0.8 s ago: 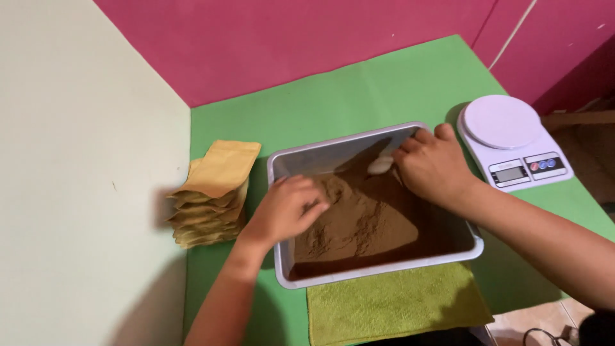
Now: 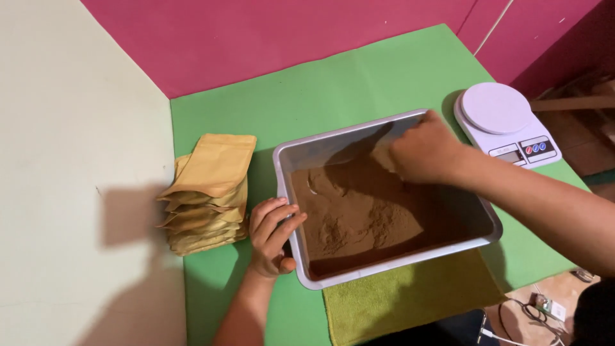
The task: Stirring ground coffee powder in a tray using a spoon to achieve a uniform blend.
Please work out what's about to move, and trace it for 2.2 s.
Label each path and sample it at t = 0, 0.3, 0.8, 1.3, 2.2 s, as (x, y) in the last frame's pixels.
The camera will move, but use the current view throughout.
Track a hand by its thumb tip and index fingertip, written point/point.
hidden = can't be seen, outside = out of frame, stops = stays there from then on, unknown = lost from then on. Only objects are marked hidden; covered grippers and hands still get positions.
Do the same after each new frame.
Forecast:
small white plastic spoon: (386, 157) (346, 158) (308, 174) (303, 188) (313, 180)
left hand: (291, 279)/(306, 216) (277, 263)/(292, 211) (275, 231)/(287, 216) (278, 241)/(286, 215) (278, 236)/(294, 204)
right hand: (402, 148)/(409, 153) (363, 146)/(366, 146) (314, 164)/(315, 165) (314, 178)/(307, 181) (335, 159)/(307, 167)

